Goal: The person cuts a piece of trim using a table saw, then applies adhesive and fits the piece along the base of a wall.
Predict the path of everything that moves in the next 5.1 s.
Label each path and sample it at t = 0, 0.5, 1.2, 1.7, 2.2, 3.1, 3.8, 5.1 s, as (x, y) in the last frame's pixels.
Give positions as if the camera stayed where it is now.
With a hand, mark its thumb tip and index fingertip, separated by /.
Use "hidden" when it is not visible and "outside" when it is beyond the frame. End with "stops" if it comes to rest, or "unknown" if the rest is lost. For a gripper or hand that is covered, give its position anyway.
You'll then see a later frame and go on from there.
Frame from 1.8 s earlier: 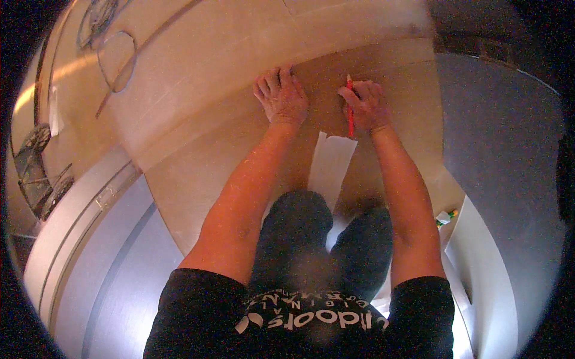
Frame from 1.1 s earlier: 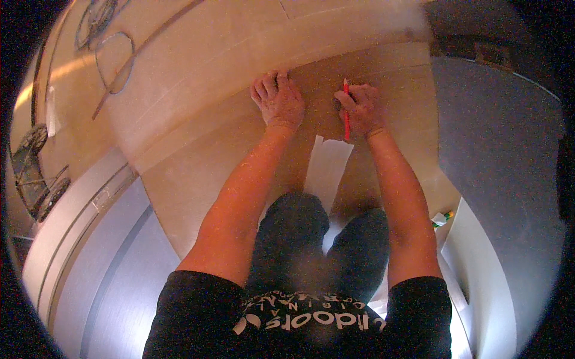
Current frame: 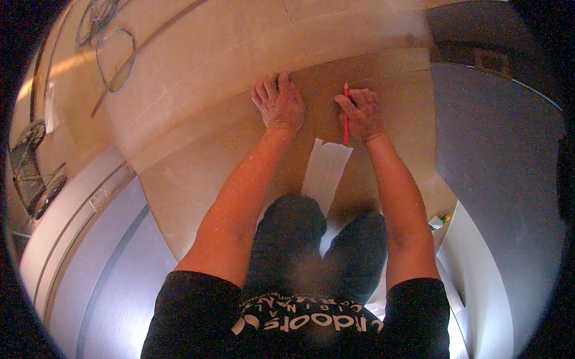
red pencil: (346, 114) (340, 112) (346, 110) (355, 122) (366, 119) (351, 127) (343, 122) (352, 121)
long wooden trim strip: (267, 94) (267, 94) (267, 94) (267, 94) (267, 94) (267, 94) (275, 101) (245, 107)
left hand: (292, 86)/(287, 72) (288, 87)/(281, 74) (292, 85)/(286, 71) (312, 90)/(298, 70) (321, 91)/(309, 67) (303, 88)/(292, 74) (212, 114)/(208, 109) (216, 98)/(213, 101)
right hand: (344, 110)/(337, 97) (339, 108)/(332, 99) (344, 106)/(337, 97) (354, 99)/(359, 90) (370, 93)/(374, 83) (356, 104)/(356, 94) (338, 115)/(339, 106) (358, 105)/(359, 90)

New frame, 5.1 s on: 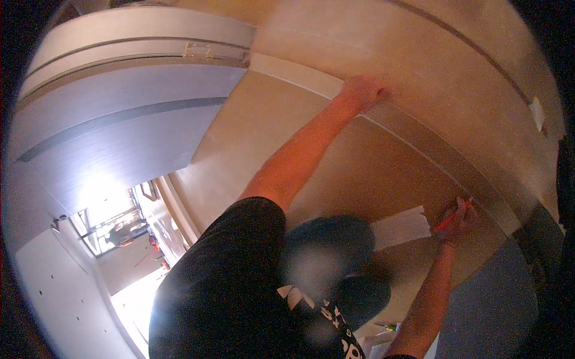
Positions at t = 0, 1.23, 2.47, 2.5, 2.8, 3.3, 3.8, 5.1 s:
red pencil: (453, 216) (354, 228) stops
long wooden trim strip: (402, 123) (362, 102) (385, 99) (385, 100) (395, 96) stops
left hand: (392, 93)/(382, 90) (305, 101)/(293, 86) (289, 98)/(279, 83) (289, 99)/(279, 83) (290, 102)/(281, 87) (295, 100)/(285, 83) (310, 94)/(301, 80) (309, 95)/(299, 81)
right hand: (455, 206)/(465, 198) (429, 177)/(429, 151) (395, 128)/(398, 108) (395, 129)/(398, 108) (399, 160)/(403, 131) outside outside (462, 207)/(470, 186)

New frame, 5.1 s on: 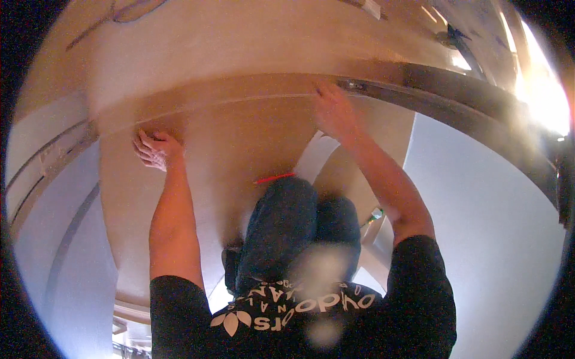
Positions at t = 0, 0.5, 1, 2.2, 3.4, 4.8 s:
long wooden trim strip: (232, 89) (169, 97) (175, 102) (276, 116) (253, 143) (306, 113)
left hand: (156, 134)/(142, 130) (160, 125)/(141, 123) (164, 124)/(143, 122) (147, 141)/(133, 138) (194, 123)/(185, 98) (178, 129)/(185, 98)
right hand: (315, 106)/(309, 91) (289, 83)/(274, 62) (290, 89)/(273, 63) (293, 86)/(285, 70) (332, 106)/(321, 88) (321, 106)/(315, 94)

